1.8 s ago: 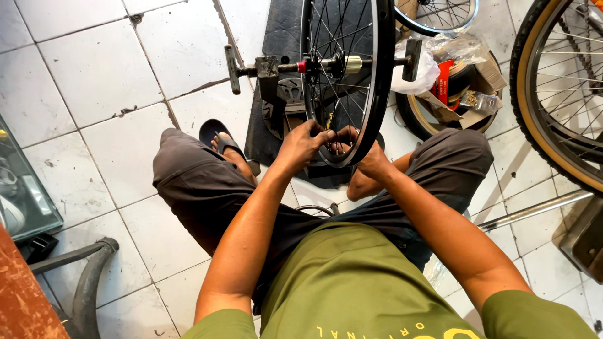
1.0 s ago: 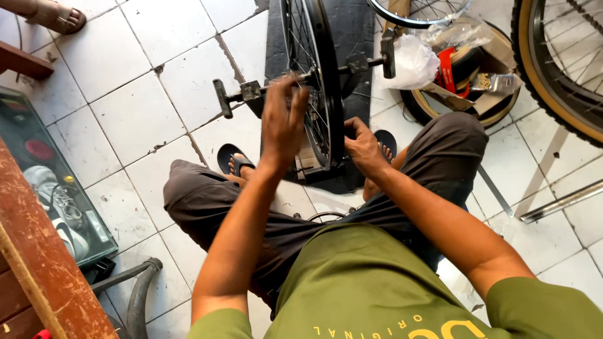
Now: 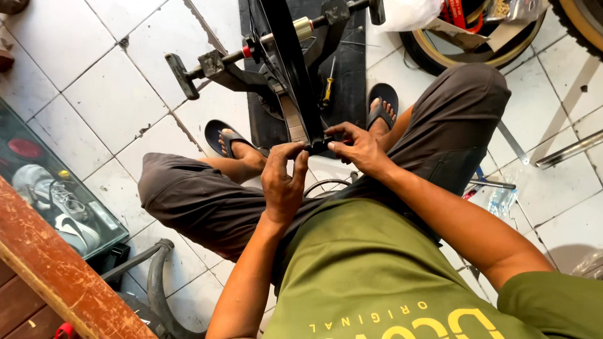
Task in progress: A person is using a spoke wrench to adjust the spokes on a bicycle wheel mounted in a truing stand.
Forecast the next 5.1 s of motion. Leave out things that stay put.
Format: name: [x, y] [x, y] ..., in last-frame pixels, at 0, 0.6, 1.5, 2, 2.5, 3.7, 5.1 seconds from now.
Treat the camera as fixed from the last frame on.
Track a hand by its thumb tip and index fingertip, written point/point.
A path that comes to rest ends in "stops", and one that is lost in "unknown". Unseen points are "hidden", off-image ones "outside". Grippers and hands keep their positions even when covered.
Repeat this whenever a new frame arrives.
black spoked bicycle wheel: [282, 42] [282, 42] [282, 42] [282, 42] [282, 46] [254, 42] [289, 38]
left hand: [303, 149]/[302, 142] [315, 150]/[307, 139] [314, 147]/[309, 137] [314, 145]/[312, 140] [300, 106]/[281, 80] [294, 150]/[278, 127] [306, 106]/[290, 94]
right hand: [329, 145]/[328, 132] [325, 148]/[323, 134] [325, 148]/[322, 133] [324, 148]/[322, 135] [323, 147]/[322, 134] [325, 147]/[319, 134] [348, 127]/[344, 120]

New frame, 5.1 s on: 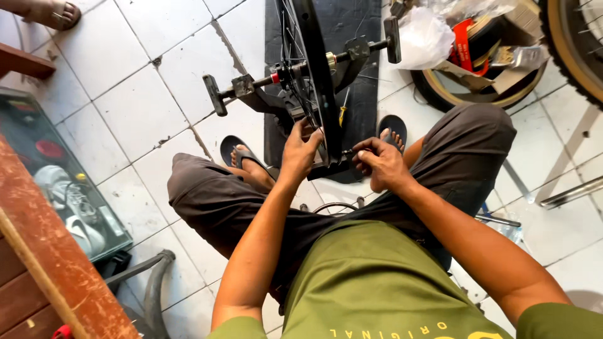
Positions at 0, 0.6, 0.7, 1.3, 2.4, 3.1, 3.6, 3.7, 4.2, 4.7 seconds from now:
black spoked bicycle wheel: [309, 68] [333, 63] [335, 60] [326, 63] [299, 61] [301, 48] [316, 68] [317, 65] [321, 62] [326, 61]
small red spoke wrench: [362, 158] [332, 137] [333, 136] hidden hidden hidden hidden [356, 97] [345, 111] [337, 123]
left hand: [321, 129]/[307, 117] [322, 129]/[319, 121] [321, 129]/[320, 120] [317, 128]/[319, 121] [312, 129]/[317, 136] [315, 130]/[319, 130] [322, 134]/[326, 132] [323, 133]/[327, 132] [325, 129]/[323, 135] [320, 131]/[321, 126]
right hand: [359, 151]/[355, 144] [333, 135]/[329, 123] [328, 137]/[328, 124] [317, 139]/[327, 124] [467, 316]/[420, 193] [417, 309]/[392, 121] [357, 100]/[351, 63] [358, 103]/[354, 91] [323, 142]/[325, 138] [330, 123]/[335, 125]

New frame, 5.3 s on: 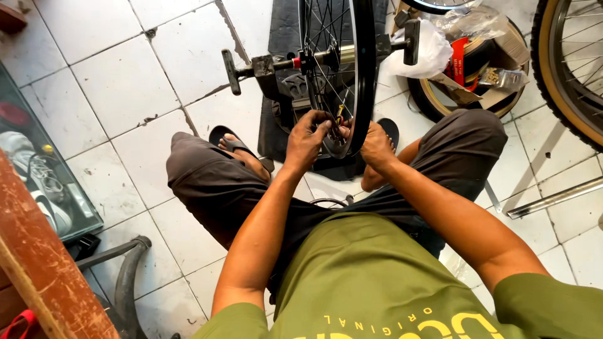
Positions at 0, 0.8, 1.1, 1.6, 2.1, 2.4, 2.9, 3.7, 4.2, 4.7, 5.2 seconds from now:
small red spoke wrench: [344, 129] hidden hidden [343, 127] [346, 125] [348, 124] [345, 129] [339, 127] [414, 135] [440, 47] [396, 108]
left hand: [329, 122]/[331, 116] [328, 122]/[328, 114] [332, 124]/[326, 126] [331, 120]/[321, 125] [335, 114]/[327, 114] [330, 119]/[325, 116] [330, 119]/[330, 116] [324, 116]/[318, 115] [354, 220]/[339, 128] [283, 152]/[270, 143] [316, 216]/[307, 219]
right hand: [335, 126]/[342, 123] [333, 124]/[337, 120] [327, 125]/[328, 119] [332, 128]/[331, 123] [324, 121]/[326, 121] [336, 124]/[343, 125] [333, 129]/[337, 128] [335, 120]/[338, 123] [404, 154]/[406, 118] [435, 60]/[444, 37] [391, 115]/[393, 97]

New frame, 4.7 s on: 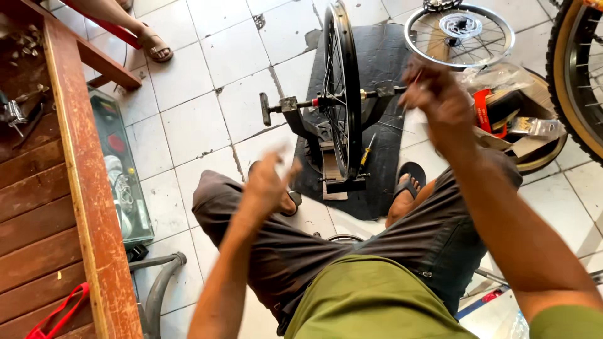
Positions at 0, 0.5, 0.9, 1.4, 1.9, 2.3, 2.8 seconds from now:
small red spoke wrench: [414, 83] [403, 143] [406, 153] [392, 151] [399, 151] [404, 149] [397, 164]
left hand: [293, 166]/[284, 157] [335, 248]/[326, 250] [341, 247]/[335, 250] [348, 239]/[338, 244] [333, 215]/[332, 216] [362, 227]/[362, 224] [349, 225]/[350, 221]
right hand: [412, 92]/[415, 75] [398, 148]/[401, 133] [398, 155]/[401, 140] [387, 156]/[387, 142] [393, 156]/[392, 141] [396, 155]/[402, 137] [390, 170]/[392, 155]

